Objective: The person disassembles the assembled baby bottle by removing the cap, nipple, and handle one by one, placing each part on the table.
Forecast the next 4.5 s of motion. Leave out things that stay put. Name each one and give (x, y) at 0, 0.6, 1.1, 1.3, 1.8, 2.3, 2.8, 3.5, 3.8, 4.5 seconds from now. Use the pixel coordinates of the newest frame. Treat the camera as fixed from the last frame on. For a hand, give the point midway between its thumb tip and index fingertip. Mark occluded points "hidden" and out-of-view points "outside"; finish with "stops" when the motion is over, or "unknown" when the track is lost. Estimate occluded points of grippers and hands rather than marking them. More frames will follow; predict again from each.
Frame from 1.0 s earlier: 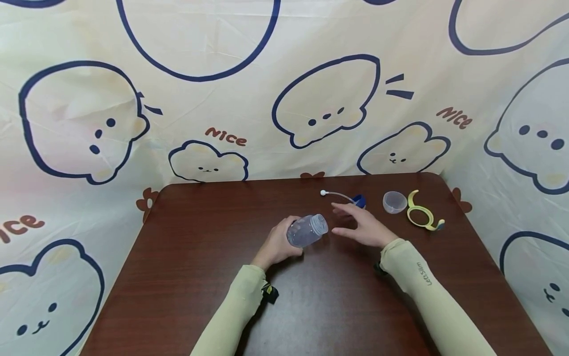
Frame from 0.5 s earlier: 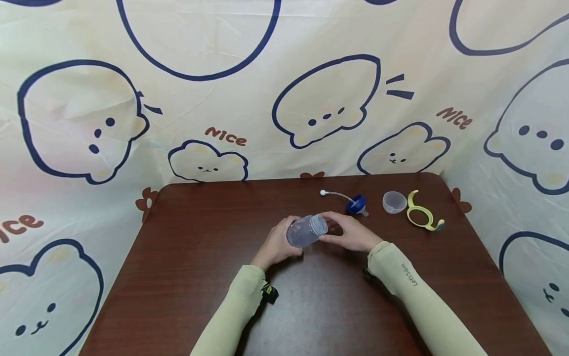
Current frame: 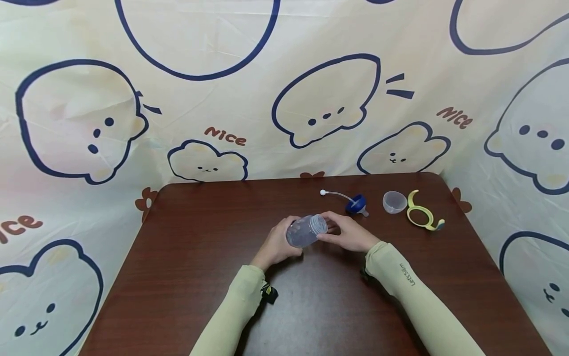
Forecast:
clear plastic baby bottle body: (307, 230) (307, 229) (309, 225) (309, 224) (309, 222) (310, 220) (309, 215) (307, 208) stops
left hand: (296, 236) (300, 235) (302, 227) (303, 225) (303, 224) (301, 223) (299, 220) (298, 212) stops
right hand: (311, 227) (312, 226) (315, 220) (315, 218) (314, 215) (312, 213) (308, 208) (305, 201) stops

